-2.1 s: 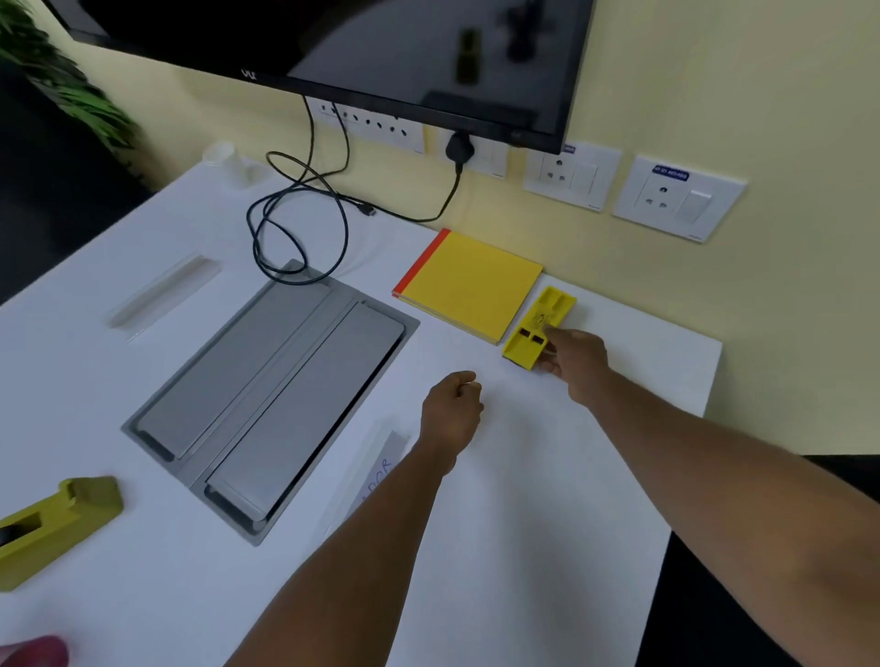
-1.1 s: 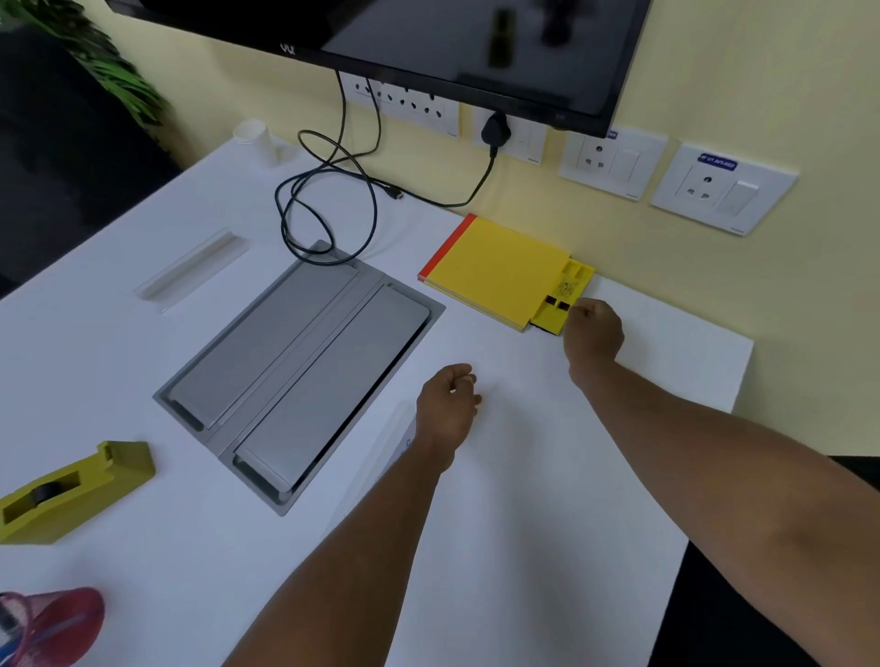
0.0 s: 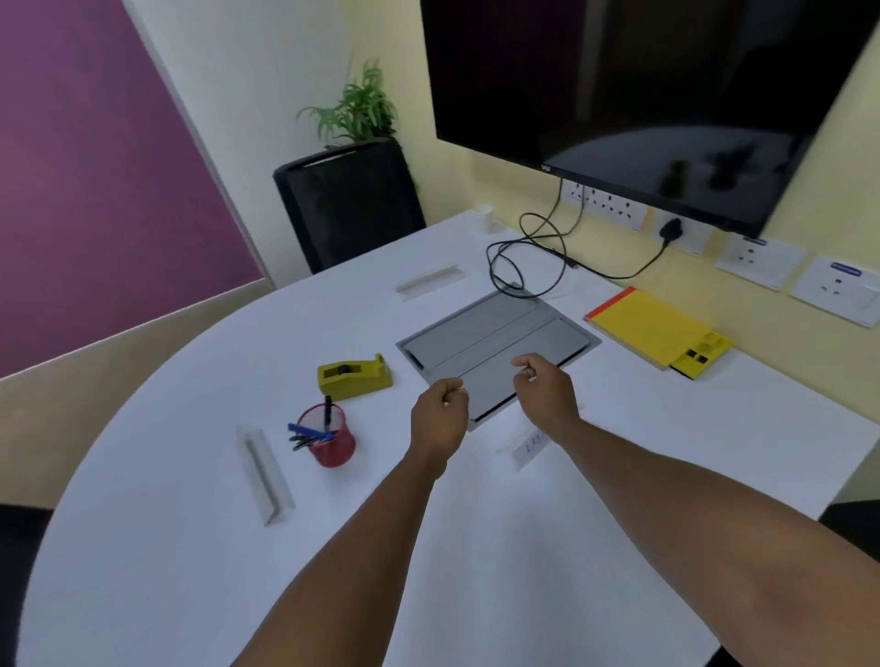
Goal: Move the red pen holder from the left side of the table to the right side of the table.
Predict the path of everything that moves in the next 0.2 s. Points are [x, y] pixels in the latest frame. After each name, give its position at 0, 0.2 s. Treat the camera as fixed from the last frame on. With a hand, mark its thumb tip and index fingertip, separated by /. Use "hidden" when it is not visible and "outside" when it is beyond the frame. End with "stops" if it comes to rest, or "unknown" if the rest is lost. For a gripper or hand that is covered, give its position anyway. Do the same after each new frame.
left hand: [462, 390]/[463, 382] [410, 411]/[413, 400]
right hand: [523, 378]/[513, 366] [475, 390]/[464, 381]

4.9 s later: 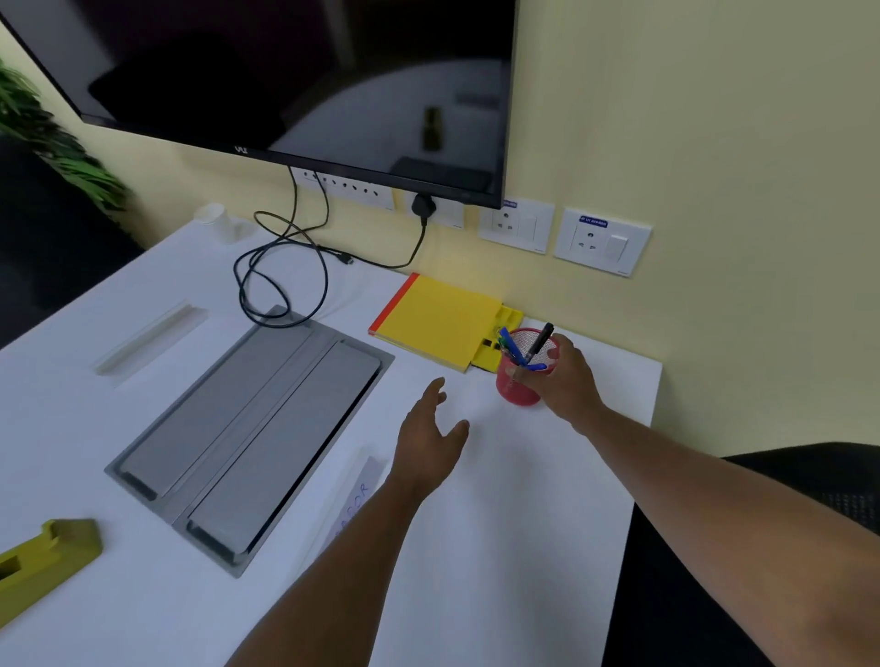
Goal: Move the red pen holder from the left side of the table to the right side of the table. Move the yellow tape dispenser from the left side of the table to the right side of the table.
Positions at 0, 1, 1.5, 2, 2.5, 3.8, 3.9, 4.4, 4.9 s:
red pen holder with pens: [525, 367] [542, 321] stops
yellow tape dispenser: [41, 567] [41, 567] [41, 567] [41, 567] [41, 567] [31, 568] [38, 564] [43, 576] [26, 663]
left hand: [464, 419]/[440, 377] [424, 422]/[408, 387] [332, 475]/[310, 426] outside outside outside outside outside outside
right hand: [509, 368]/[548, 337] [505, 328]/[581, 302] [415, 384]/[472, 322] [211, 582]/[257, 463] outside [45, 590]/[40, 520] [48, 586]/[43, 515] [47, 598]/[59, 556] outside/[41, 645]

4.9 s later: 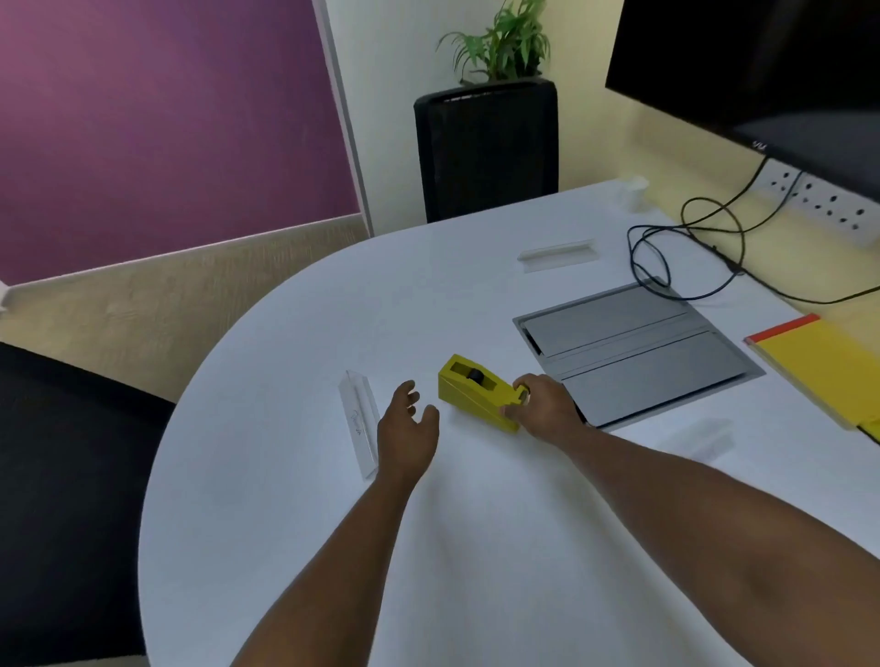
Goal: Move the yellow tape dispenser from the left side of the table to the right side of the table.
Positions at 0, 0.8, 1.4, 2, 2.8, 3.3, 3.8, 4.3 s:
yellow tape dispenser: [480, 393] [490, 446] [574, 444] [780, 453] outside outside outside outside
left hand: [430, 407]/[413, 381] [513, 470]/[468, 439] [596, 457]/[541, 434] [789, 468]/[779, 450] outside outside outside outside
right hand: [501, 410]/[514, 389] [524, 492]/[545, 467] [623, 493]/[631, 481] [817, 473]/[784, 476] outside outside outside outside

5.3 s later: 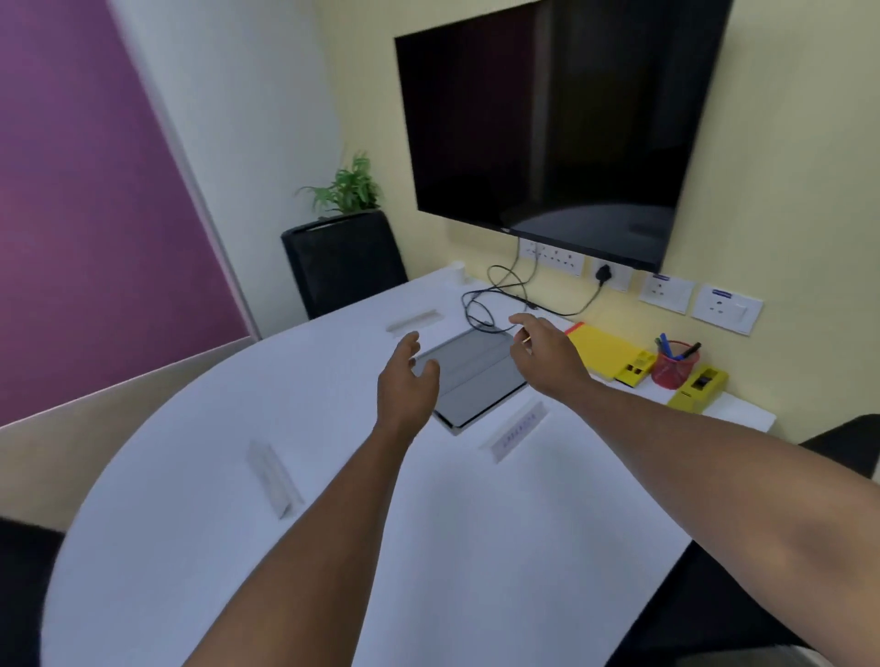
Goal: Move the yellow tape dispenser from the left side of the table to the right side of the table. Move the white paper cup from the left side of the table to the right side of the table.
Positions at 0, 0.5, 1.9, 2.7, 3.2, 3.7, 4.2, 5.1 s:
left hand: [430, 359]/[413, 332] [208, 463]/[167, 423] unknown
right hand: [517, 345]/[510, 323] [328, 418]/[317, 380] outside outside outside outside outside [151, 290]/[172, 279]

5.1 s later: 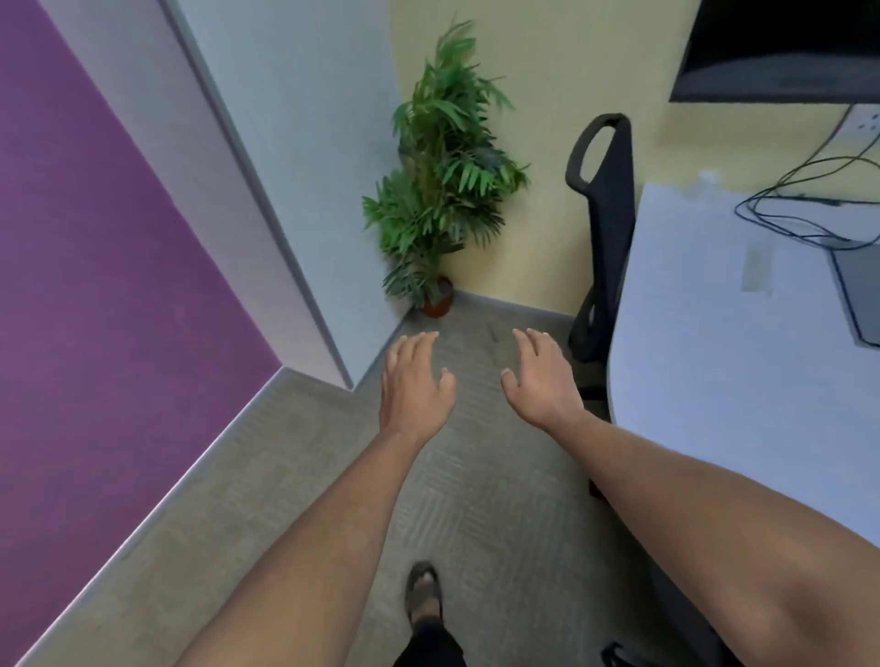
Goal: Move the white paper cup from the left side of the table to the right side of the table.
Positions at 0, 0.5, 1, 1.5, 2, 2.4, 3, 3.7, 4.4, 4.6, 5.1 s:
stack of white paper cups: [707, 186] [707, 186] [707, 186] [707, 186] [707, 186] [707, 186] [714, 183] [748, 213] [757, 263] [755, 270] [746, 274]
left hand: [443, 372]/[432, 335] [551, 262]/[557, 240] [653, 235]/[664, 219] [717, 206]/[722, 194] [710, 192]/[713, 181] [715, 190]/[700, 166] [719, 186]/[705, 162] [754, 218]/[749, 190] [755, 270]/[763, 239] [756, 277]/[760, 247] [754, 283]/[761, 255]
right hand: [508, 370]/[523, 332] [591, 289]/[614, 263] [694, 262]/[723, 245] [740, 231]/[768, 218] [728, 217]/[749, 206] [729, 217]/[747, 208] [743, 222]/[759, 212] [769, 204]/[793, 209] [744, 247]/[777, 249] [746, 252]/[779, 254] [756, 262]/[750, 268]

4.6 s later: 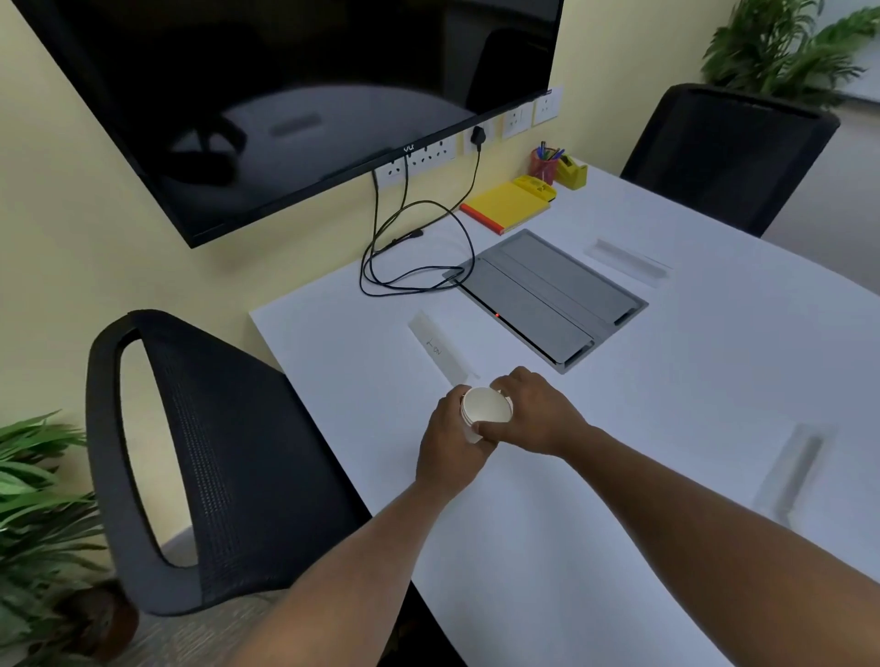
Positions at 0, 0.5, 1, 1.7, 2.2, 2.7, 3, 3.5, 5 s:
stack of white paper cups: [484, 413] [473, 411] [472, 416] [453, 399] [447, 395] [485, 412] [540, 434] [637, 477] outside
white paper cup: hidden hidden [491, 403] [509, 379] [491, 388] stops
left hand: [502, 436]/[469, 391] [497, 430]/[469, 387] [497, 429]/[468, 388] [470, 413]/[440, 378] [459, 409]/[436, 371] [497, 429]/[477, 384] [551, 455]/[538, 409] [649, 505]/[632, 449] outside
right hand: [477, 426]/[491, 387] [483, 412]/[479, 414] [481, 417]/[485, 389] [493, 394]/[515, 353] [473, 401]/[497, 366] [519, 396]/[541, 378] [543, 424]/[568, 404] [631, 484]/[648, 451] outside

